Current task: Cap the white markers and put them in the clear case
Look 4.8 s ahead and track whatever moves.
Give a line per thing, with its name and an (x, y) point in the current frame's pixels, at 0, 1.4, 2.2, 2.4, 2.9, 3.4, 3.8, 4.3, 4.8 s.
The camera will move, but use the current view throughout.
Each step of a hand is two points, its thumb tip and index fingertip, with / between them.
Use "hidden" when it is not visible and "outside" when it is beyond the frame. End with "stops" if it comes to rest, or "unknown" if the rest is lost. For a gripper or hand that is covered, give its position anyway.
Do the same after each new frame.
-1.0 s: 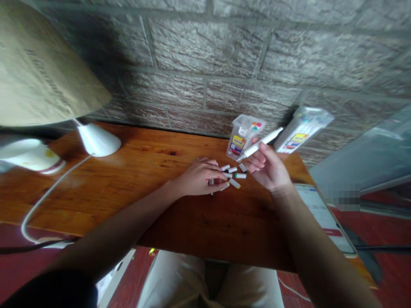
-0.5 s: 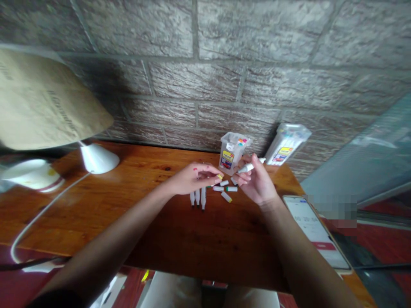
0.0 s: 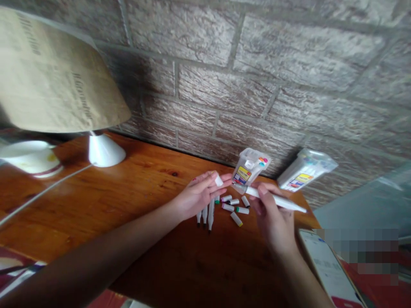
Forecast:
white dual-tip marker: (276, 199) (270, 209) (263, 209) (256, 213) (256, 210) (275, 210) (262, 195) (241, 207) (241, 213)
white cap with yellow end: (218, 180) (217, 178) (214, 178) (214, 181) (215, 183) (213, 182) (214, 184) (222, 200) (221, 208)
left hand: (219, 174)/(219, 176) (218, 171)/(218, 179) (217, 169)/(218, 176) (216, 169)/(216, 177) (219, 173)/(216, 180) (220, 174)/(213, 181) (223, 178)/(217, 183) (234, 200)/(225, 195) (231, 203)/(228, 199)
right hand: (258, 185)/(253, 186) (245, 194)/(244, 192) (239, 194)/(238, 192) (235, 197)/(235, 193) (233, 196)/(233, 196) (249, 192)/(244, 197) (249, 185)/(247, 201) (227, 200)/(223, 202) (227, 207)/(224, 209)

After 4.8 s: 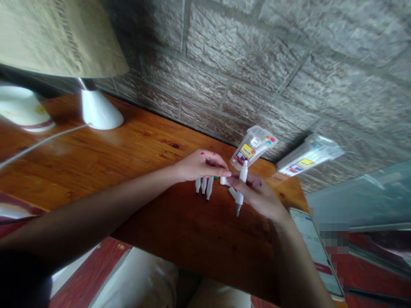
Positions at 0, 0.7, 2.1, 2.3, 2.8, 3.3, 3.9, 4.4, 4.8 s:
white dual-tip marker: (241, 187) (235, 201) (265, 170) (265, 170) (264, 172) (265, 171) (265, 172) (263, 175) (248, 182)
white dual-tip marker: (204, 184) (204, 184) (217, 148) (217, 147) (217, 147) (217, 147) (218, 147) (216, 148) (223, 174)
white cap with yellow end: (223, 179) (222, 191) stops
left hand: (233, 176)/(229, 174) (205, 172)/(191, 176) (216, 145)/(220, 142) (216, 146)/(222, 140) (216, 146)/(222, 137) (216, 146)/(222, 137) (217, 146)/(225, 138) (221, 147)/(225, 141) (230, 183)/(233, 176)
right hand: (228, 180)/(224, 183) (222, 195)/(234, 205) (269, 157)/(256, 165) (268, 159)/(257, 165) (267, 160)/(258, 167) (269, 159)/(259, 166) (266, 159)/(257, 167) (260, 161)/(257, 174) (239, 172)/(239, 194)

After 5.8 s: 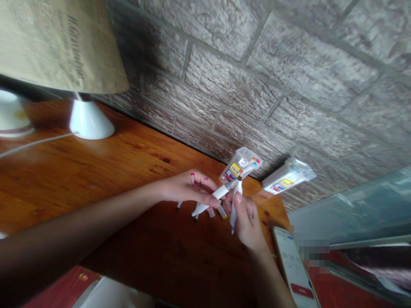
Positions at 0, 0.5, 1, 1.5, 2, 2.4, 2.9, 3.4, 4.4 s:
white dual-tip marker: (236, 204) (237, 203) (240, 205) (255, 190) (229, 199) (226, 192) (225, 192) (224, 195) (224, 198)
white dual-tip marker: (213, 198) (214, 197) (212, 198) (210, 172) (215, 185) (218, 194) stops
left hand: (218, 208)/(224, 202) (218, 208)/(223, 204) (220, 201)/(222, 199) (216, 169)/(218, 170) (222, 185)/(226, 184) (226, 198)/(227, 195) (222, 199)/(227, 194) (222, 201)/(226, 196) (223, 205)/(226, 198)
right hand: (236, 193)/(232, 216) (233, 196)/(231, 217) (236, 194)/(230, 213) (241, 187)/(244, 168) (235, 191)/(228, 188) (229, 190)/(242, 179) (225, 192)/(231, 178) (224, 193)/(226, 184) (223, 197)/(226, 185)

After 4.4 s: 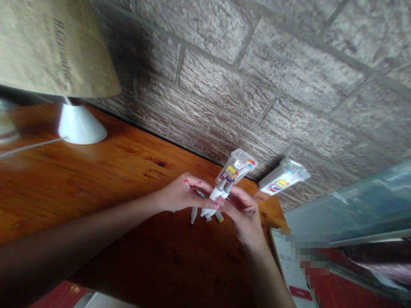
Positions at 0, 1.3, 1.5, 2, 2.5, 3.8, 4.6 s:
white dual-tip marker: (218, 202) (238, 195) (231, 203) (238, 197) (239, 197) (235, 203) (242, 207)
white dual-tip marker: (213, 198) (206, 178) (211, 199) (233, 197) (233, 196) (227, 204) (234, 207)
white dual-tip marker: (194, 214) (194, 214) (194, 214) (194, 214) (198, 204) (211, 201) (216, 209)
left hand: (218, 210)/(221, 202) (212, 175)/(217, 176) (219, 196)/(222, 197) (214, 196)/(202, 206) (199, 208)/(193, 208) (218, 196)/(221, 191) (217, 224)/(220, 210)
right hand: (217, 201)/(221, 188) (236, 182)/(233, 182) (225, 186)/(219, 188) (239, 179)/(232, 190) (241, 179)/(235, 189) (237, 182)/(222, 188) (228, 204)/(223, 193)

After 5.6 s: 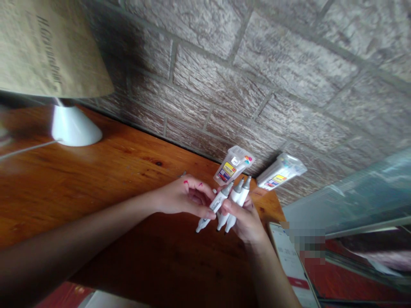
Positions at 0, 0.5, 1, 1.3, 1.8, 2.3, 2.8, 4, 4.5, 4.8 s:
white dual-tip marker: (238, 205) (239, 203) (240, 202) (262, 201) (251, 215) stops
white dual-tip marker: (231, 205) (232, 203) (233, 204) (255, 204) (248, 218) (248, 215) stops
white dual-tip marker: (215, 206) (215, 204) (214, 205) (211, 189) (214, 186) (212, 179) (226, 184) (223, 204) (219, 211) (236, 192)
white cap with dark end: hidden hidden hidden (221, 198) (221, 198) (221, 198) hidden (218, 193) (213, 190) (208, 176)
left hand: (214, 221)/(217, 208) (214, 219)/(216, 206) (215, 217)/(217, 205) (213, 195)/(212, 189) (213, 191)/(211, 185) (212, 182)/(209, 177) (217, 196)/(215, 190) (206, 183)/(205, 184) (215, 194)/(216, 187) (210, 183)/(210, 175)
right hand: (224, 201)/(219, 191) (223, 200)/(220, 193) (226, 196)/(223, 193) (245, 191)/(241, 194) (232, 207)/(248, 217) (237, 198)/(250, 214) (211, 200)/(212, 184) (216, 197)/(213, 193) (212, 195)/(206, 186) (225, 191)/(223, 189)

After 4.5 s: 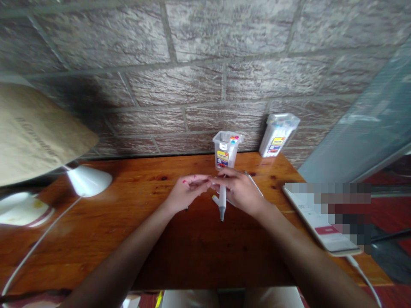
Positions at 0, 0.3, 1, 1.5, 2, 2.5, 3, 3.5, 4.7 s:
white dual-tip marker: (223, 198) (234, 175) (222, 184) (217, 192) (224, 200) (242, 187) (230, 183) (219, 193) (191, 169)
white cap with dark end: (214, 181) (204, 172) (203, 174) (204, 174) (214, 179) (249, 168) (237, 165) (222, 173) (179, 156)
white cap with dark end: (222, 193) (222, 193) (222, 193) (222, 193) (222, 193) (222, 193) hidden hidden (210, 189)
left hand: (214, 185)/(215, 179) (206, 177)/(206, 170) (206, 178)/(202, 165) (202, 176)/(204, 164) (202, 177)/(211, 171) (202, 172)/(209, 179) (217, 187)/(217, 185) (224, 200)/(223, 193) (196, 166)/(187, 167)
right hand: (215, 186)/(207, 181) (227, 178)/(226, 176) (222, 188)/(226, 188) (205, 197)/(200, 186) (215, 173)/(213, 189) (251, 151)/(252, 179) (240, 154)/(235, 173) (222, 166)/(209, 173) (208, 192)/(207, 190)

